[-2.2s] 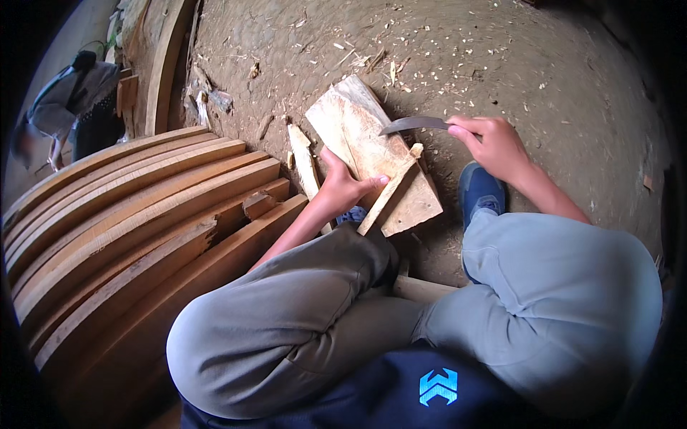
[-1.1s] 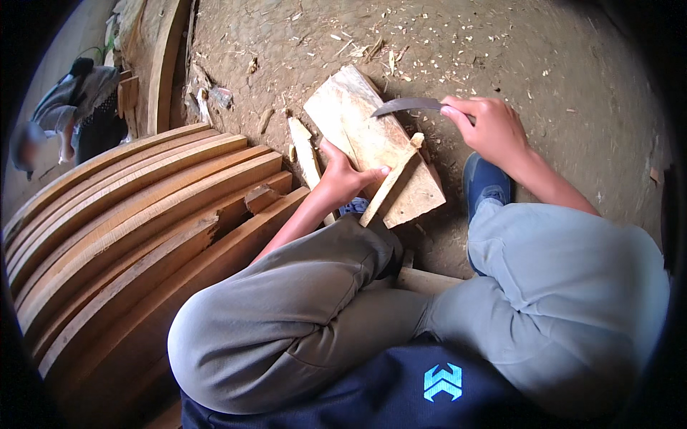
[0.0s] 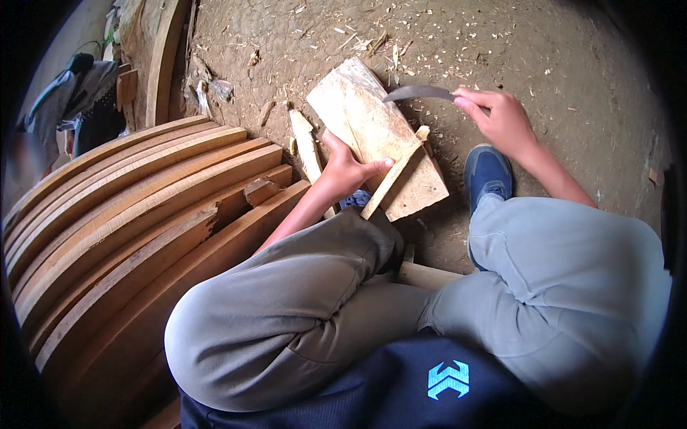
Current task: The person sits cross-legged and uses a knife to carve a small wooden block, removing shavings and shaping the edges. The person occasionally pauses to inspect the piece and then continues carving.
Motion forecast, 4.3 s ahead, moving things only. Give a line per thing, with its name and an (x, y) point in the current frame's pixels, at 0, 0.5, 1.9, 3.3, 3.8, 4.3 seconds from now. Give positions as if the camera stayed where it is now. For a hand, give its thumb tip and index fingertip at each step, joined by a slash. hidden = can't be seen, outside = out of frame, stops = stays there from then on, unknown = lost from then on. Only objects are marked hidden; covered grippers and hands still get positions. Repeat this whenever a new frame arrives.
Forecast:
curved knife with wooden handle: (447, 94) (390, 71) (428, 93) (388, 52) (419, 83) (429, 82)
right hand: (459, 101)/(456, 94) (402, 78)/(404, 71) (443, 99)/(440, 94) (399, 59)/(402, 54) (431, 91)/(432, 83) (441, 89)/(440, 82)

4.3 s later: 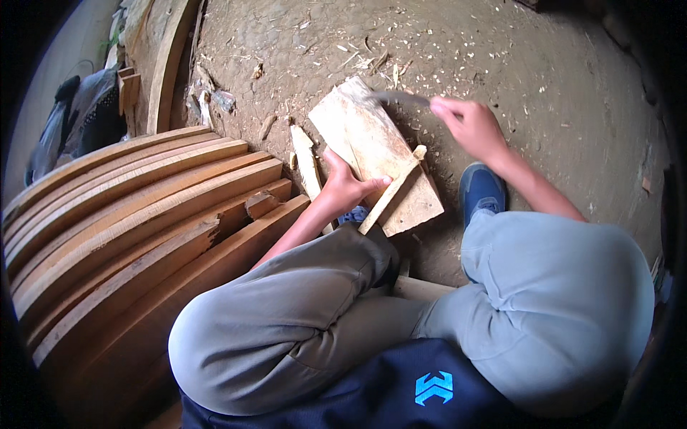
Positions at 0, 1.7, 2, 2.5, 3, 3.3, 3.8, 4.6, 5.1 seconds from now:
curved knife with wooden handle: (425, 102) (407, 119) (406, 119) (395, 111) (393, 88) (398, 103) (375, 78) (390, 74) (432, 132)
right hand: (436, 109)/(435, 101) (417, 123)/(417, 119) (415, 123)/(414, 119) (402, 110)/(401, 109) (402, 99)/(404, 93) (407, 108)/(406, 102) (385, 85)/(385, 83) (398, 77)/(398, 76) (446, 140)/(443, 131)

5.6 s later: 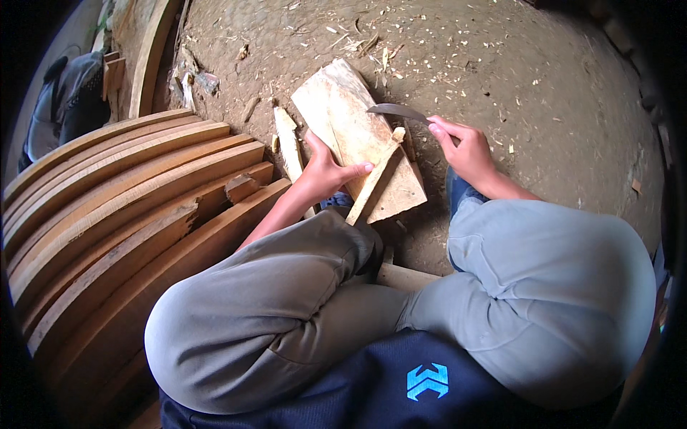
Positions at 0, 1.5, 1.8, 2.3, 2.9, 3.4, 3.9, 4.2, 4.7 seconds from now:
curved knife with wooden handle: (423, 119) (421, 127) (410, 114) (409, 117) (468, 72) outside (118, 31) (183, 98) outside
pale wooden block with a cross strip: (359, 140) (357, 139) (353, 138) (351, 136) (346, 119) (349, 144) stops
left hand: (373, 163)/(329, 128) (367, 157)/(325, 126) (364, 157)/(322, 126) (373, 154)/(327, 121) (387, 147)/(327, 120) (359, 90)/(353, 70) (409, 73)/(411, 67) (421, 74)/(427, 66) (349, 93)/(359, 77)
right hand: (434, 128)/(432, 120) (431, 134)/(429, 125) (420, 123)/(419, 113) (426, 122)/(416, 127) (476, 73)/(486, 85) outside (110, 33)/(120, 65) (174, 107)/(191, 140) (386, 7)/(401, 18)

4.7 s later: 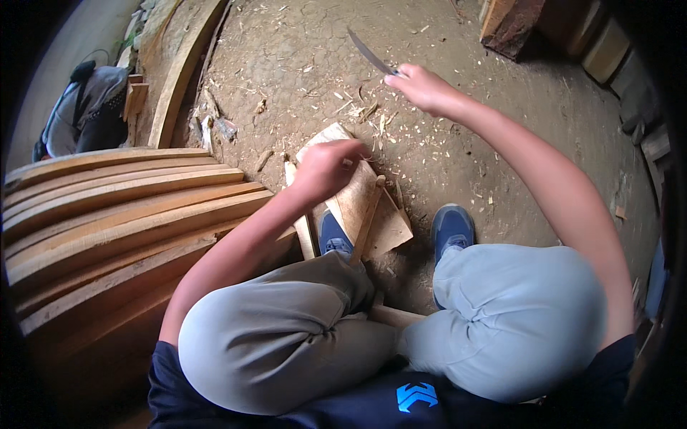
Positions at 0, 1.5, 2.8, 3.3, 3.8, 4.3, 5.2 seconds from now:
curved knife with wooden handle: (389, 72) (404, 147) (400, 160) (399, 144) (399, 143) (398, 142) (421, 131)
left hand: (355, 156)/(364, 144) (323, 152)/(300, 143) unknown
right hand: (389, 82)/(400, 91) (411, 144)/(408, 144) (404, 157)/(403, 163) (412, 139)/(409, 144) (416, 133)/(407, 139) (413, 134)/(413, 143) (439, 131)/(426, 128)

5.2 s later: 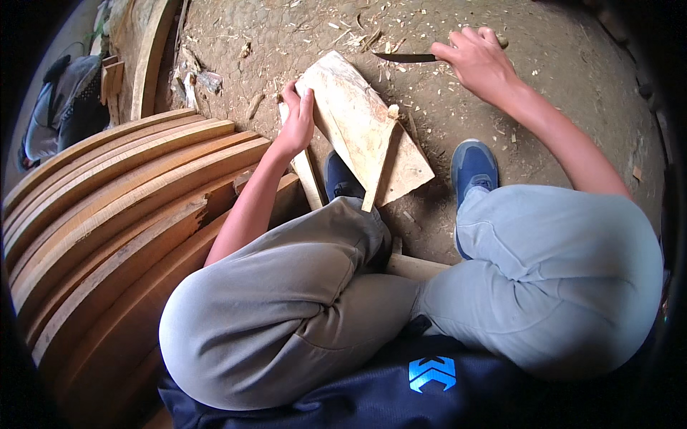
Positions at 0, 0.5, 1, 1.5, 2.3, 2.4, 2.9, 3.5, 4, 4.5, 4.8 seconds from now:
curved knife with wooden handle: (432, 58) (431, 75) (437, 67) (432, 87) (434, 91) (436, 86) (427, 95) (405, 67) (407, 68) (399, 72) (411, 78)
right hand: (452, 57)/(437, 54) (435, 73)/(440, 79) (440, 68)/(443, 76) (437, 92)/(437, 93) (443, 96)/(442, 91) (444, 91)/(443, 85) (438, 95)/(438, 88) (410, 63)/(413, 60) (413, 63)/(408, 65) (407, 68)/(402, 68) (420, 77)/(413, 74)

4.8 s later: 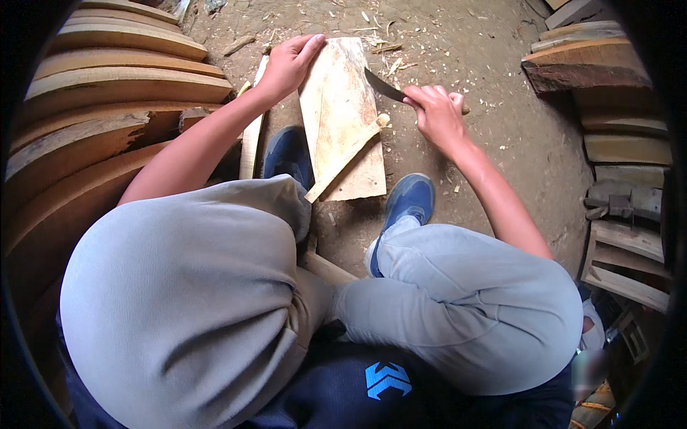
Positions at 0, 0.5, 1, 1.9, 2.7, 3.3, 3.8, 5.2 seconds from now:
curved knife with wooden handle: (403, 98) (408, 107) (401, 108) (401, 114) (395, 84) (392, 95) (387, 81) (402, 104)
left hand: (321, 38)/(321, 39) (319, 40)/(319, 45) (312, 39)/(318, 43) stops
right hand: (412, 101)/(406, 96) (426, 112)/(412, 106) (424, 120)/(406, 110) (423, 125)/(417, 119) (363, 87)/(377, 97) (368, 87)/(371, 96) (375, 79)/(370, 91) (424, 113)/(404, 102)

